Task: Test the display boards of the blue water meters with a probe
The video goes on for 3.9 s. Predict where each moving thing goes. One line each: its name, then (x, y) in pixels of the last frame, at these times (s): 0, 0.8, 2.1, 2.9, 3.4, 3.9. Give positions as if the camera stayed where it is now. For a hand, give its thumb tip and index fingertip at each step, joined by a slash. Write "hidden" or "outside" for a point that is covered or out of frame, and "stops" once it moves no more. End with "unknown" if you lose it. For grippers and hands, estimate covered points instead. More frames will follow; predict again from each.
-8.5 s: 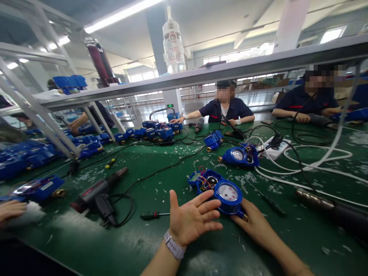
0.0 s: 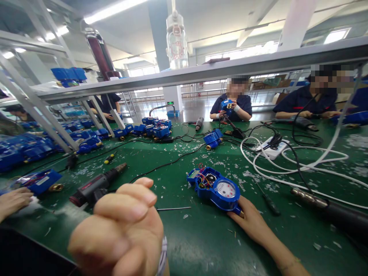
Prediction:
left hand: (126, 270)/(128, 244) (180, 202)/(179, 204) (161, 200)/(161, 198) (173, 184)/(163, 179) (194, 194)/(196, 186) (171, 181)/(167, 174)
right hand: (231, 211)/(229, 200) (237, 200)/(241, 184) (185, 258)/(186, 218) (191, 244)/(192, 216) (192, 238)/(193, 213) (194, 236)/(196, 212)

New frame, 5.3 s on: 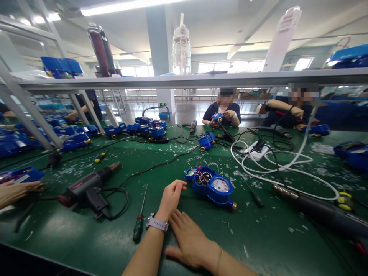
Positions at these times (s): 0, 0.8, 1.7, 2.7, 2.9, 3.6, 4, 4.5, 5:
left hand: (181, 181)/(187, 186) (197, 196)/(198, 197) (199, 198)/(200, 199) (204, 200)/(204, 204) (201, 197)/(201, 195) (198, 196)/(198, 189) (198, 195)/(197, 186) (196, 193)/(193, 181) (194, 189)/(187, 178)
right hand: (164, 257)/(167, 216) (257, 254)/(251, 223) (251, 208)/(255, 194) (252, 214)/(252, 199) (253, 203)/(251, 196) (258, 203)/(260, 208) (261, 202)/(260, 207) (235, 203)/(234, 192) (230, 209)/(227, 194)

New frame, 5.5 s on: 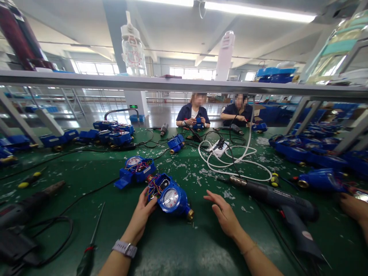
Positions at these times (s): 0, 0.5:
right hand: (211, 204)/(204, 192) (193, 239)/(188, 205)

